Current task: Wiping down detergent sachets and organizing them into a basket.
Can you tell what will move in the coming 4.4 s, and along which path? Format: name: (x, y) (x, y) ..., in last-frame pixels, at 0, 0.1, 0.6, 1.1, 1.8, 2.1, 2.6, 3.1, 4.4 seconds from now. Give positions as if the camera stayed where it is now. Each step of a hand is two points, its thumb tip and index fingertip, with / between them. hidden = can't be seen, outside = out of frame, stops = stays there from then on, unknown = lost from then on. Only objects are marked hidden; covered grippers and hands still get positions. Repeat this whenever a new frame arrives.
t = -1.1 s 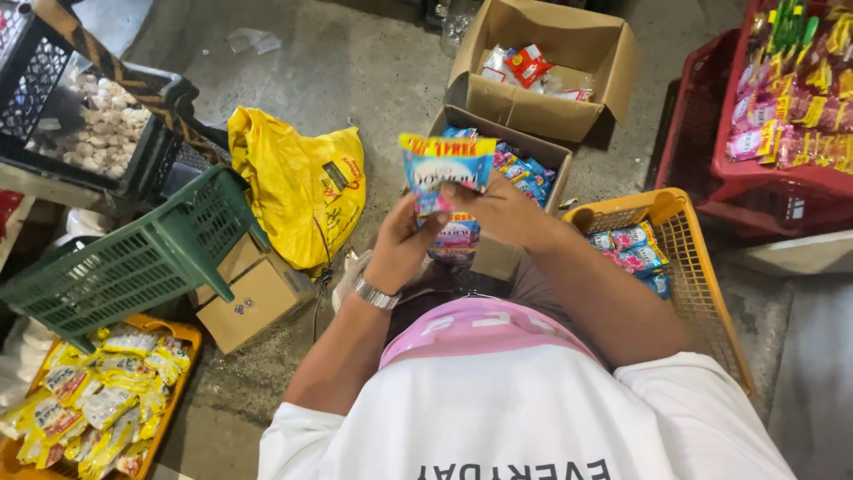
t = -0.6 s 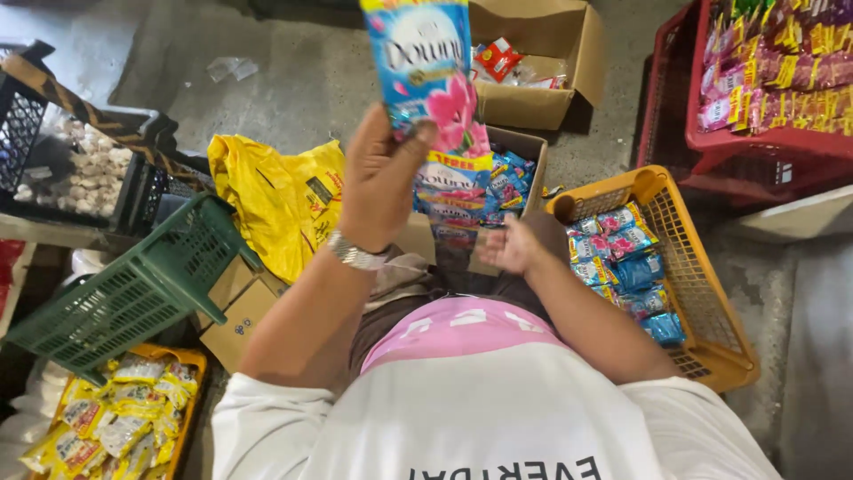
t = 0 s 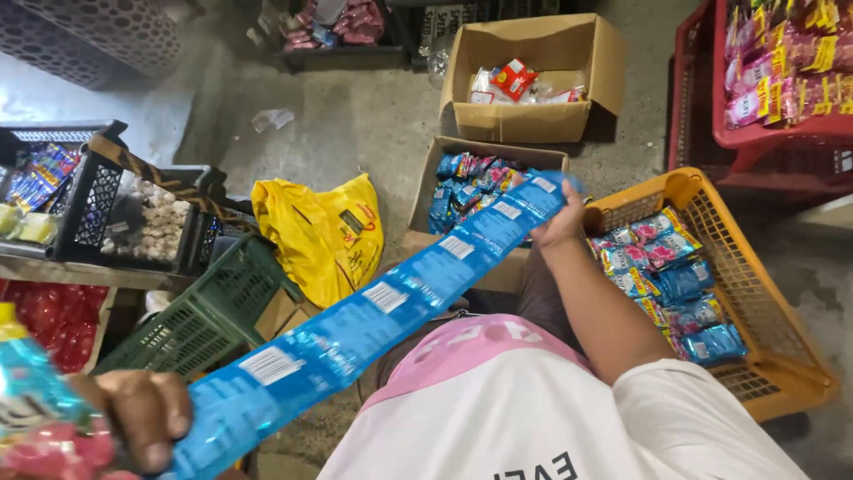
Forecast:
strip of blue Downy sachets: (386, 300) (379, 307) (405, 310) (408, 248) (429, 167) (478, 136) (472, 248) (417, 279) (454, 256)
left hand: (87, 468)/(107, 446) (46, 467)/(66, 453) (310, 301)/(310, 260) (401, 255)/(402, 232) (425, 324)/(426, 276) (421, 304)/(424, 280) (401, 325)/(405, 304) (375, 273)/(385, 256) (428, 288)/(434, 274)
right hand: (570, 179)/(536, 169) (585, 165)/(555, 152) (488, 140)/(450, 135) (413, 194)/(374, 188) outside/(409, 3) outside (520, 178)/(512, 170) (449, 280)/(431, 269) (466, 222)/(441, 235)

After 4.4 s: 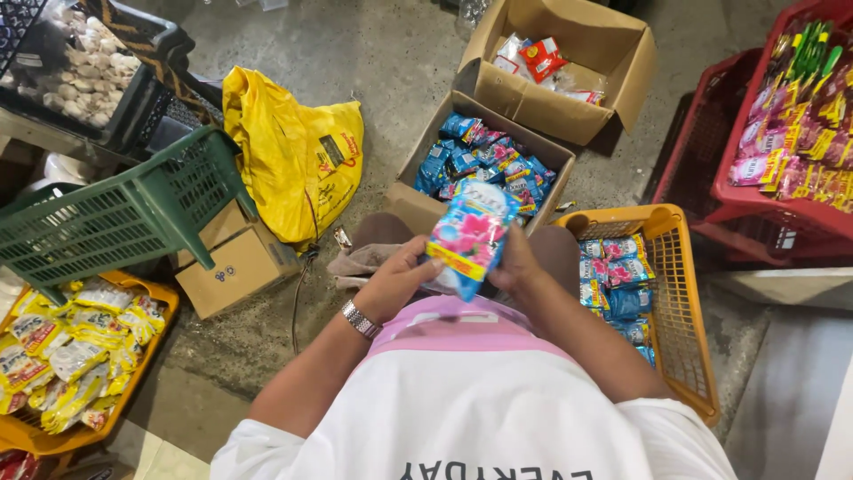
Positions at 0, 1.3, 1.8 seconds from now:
strip of blue Downy sachets: (472, 237) (452, 243) (461, 219)
left hand: (439, 262)/(448, 249) (434, 232)/(427, 207) (439, 232)/(438, 207)
right hand: (494, 206)/(463, 211) (480, 208)/(447, 211) (462, 218)/(452, 218)

